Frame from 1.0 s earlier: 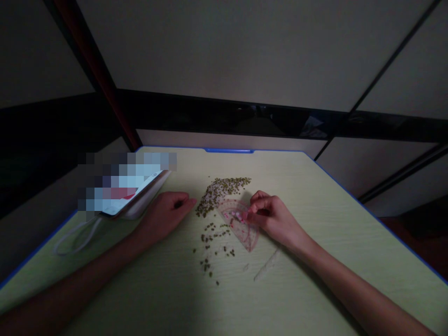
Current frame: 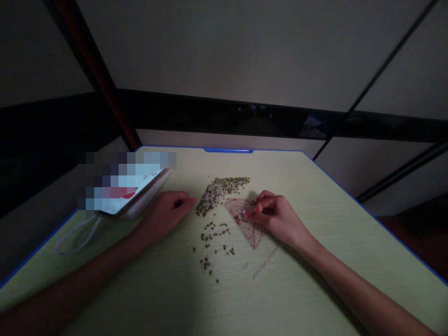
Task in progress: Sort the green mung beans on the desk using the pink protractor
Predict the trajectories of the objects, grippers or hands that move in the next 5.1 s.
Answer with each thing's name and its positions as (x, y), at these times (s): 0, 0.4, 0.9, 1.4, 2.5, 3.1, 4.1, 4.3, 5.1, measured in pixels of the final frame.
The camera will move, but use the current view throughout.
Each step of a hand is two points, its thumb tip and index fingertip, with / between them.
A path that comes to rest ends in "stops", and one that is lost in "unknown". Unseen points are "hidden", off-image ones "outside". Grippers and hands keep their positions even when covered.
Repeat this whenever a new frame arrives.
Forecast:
pink transparent protractor: (245, 220) (253, 218) (259, 215) (278, 206) (270, 271) (258, 224) (237, 214) (242, 218) (250, 221)
small cluster of green mung beans: (239, 217) (247, 215) (251, 211) (251, 207) stops
right hand: (251, 214)/(258, 223) (257, 211)/(266, 222) (263, 208)/(274, 220) (284, 202)/(288, 204) (276, 266)/(283, 267) (264, 222)/(268, 219) (248, 211)/(241, 212) (252, 214)/(245, 214) (259, 215)/(253, 215)

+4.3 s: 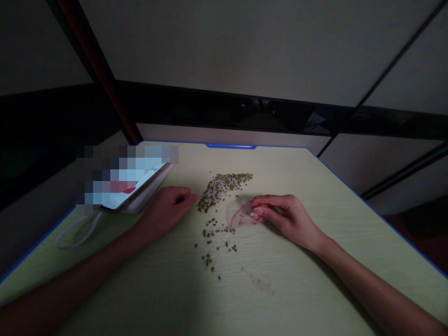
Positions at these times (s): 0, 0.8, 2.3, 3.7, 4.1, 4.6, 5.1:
pink transparent protractor: (244, 215) (253, 217) (249, 222) (248, 217) (245, 220) (244, 224) (252, 228)
right hand: (255, 211)/(247, 210) (262, 212)/(255, 212) (256, 217)/(250, 217) (255, 213)/(248, 212) (253, 214)/(246, 214) (252, 217)/(245, 219) (259, 221)/(251, 223)

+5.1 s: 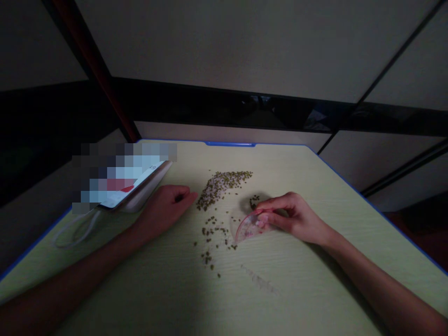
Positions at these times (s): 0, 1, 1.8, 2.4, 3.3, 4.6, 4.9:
pink transparent protractor: (252, 226) (250, 222) (258, 241) (261, 246) (251, 253) (250, 221) (243, 224)
right hand: (258, 219)/(251, 221) (258, 216)/(250, 215) (261, 232)/(255, 236) (264, 237)/(258, 239) (255, 242)/(250, 243) (257, 214)/(252, 214) (250, 217)/(242, 216)

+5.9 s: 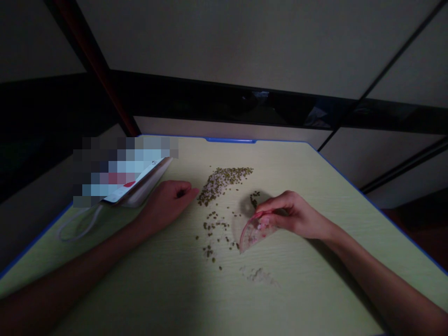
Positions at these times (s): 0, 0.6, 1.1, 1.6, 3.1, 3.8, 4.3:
pink transparent protractor: (255, 231) (257, 224) (253, 220) (256, 222) (250, 221) (246, 229) (245, 229)
right hand: (260, 223)/(253, 223) (260, 218)/(257, 218) (257, 214)/(254, 215) (258, 216)/(255, 217) (254, 214)/(249, 213) (252, 222)/(244, 220) (251, 221)/(244, 220)

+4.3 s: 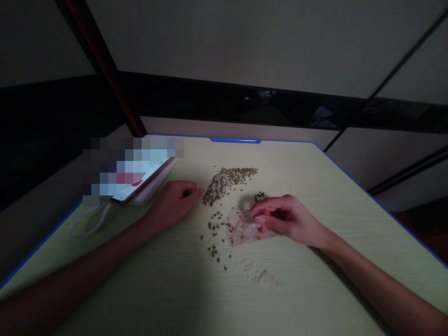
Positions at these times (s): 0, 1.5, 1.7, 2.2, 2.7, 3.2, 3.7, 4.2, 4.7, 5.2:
pink transparent protractor: (250, 230) (251, 231) (257, 224) (256, 219) (256, 217) (256, 213) (248, 215) (245, 207) (242, 211) (251, 220)
right hand: (256, 222)/(249, 220) (254, 223)/(251, 222) (258, 215)/(255, 215) (258, 212)/(256, 212) (260, 211)/(257, 209) (261, 206)/(258, 205) (254, 209)/(251, 207) (250, 202)/(248, 202) (249, 206)/(240, 202) (259, 212)/(250, 212)

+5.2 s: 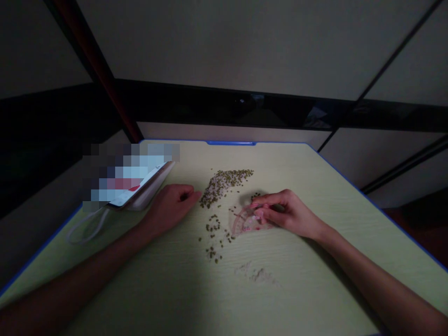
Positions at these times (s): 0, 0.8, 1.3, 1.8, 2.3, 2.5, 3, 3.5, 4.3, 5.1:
pink transparent protractor: (249, 221) (249, 226) (251, 227) (249, 203) (250, 222) (249, 223) (244, 212) (244, 222) (249, 229) (251, 223)
right hand: (256, 213)/(247, 213) (255, 218)/(247, 217) (256, 219)/(249, 216) (255, 194)/(251, 194) (254, 211)/(250, 210) (254, 212)/(249, 212) (251, 205)/(246, 204) (249, 212)/(243, 212) (252, 220)/(245, 219) (253, 214)/(248, 213)

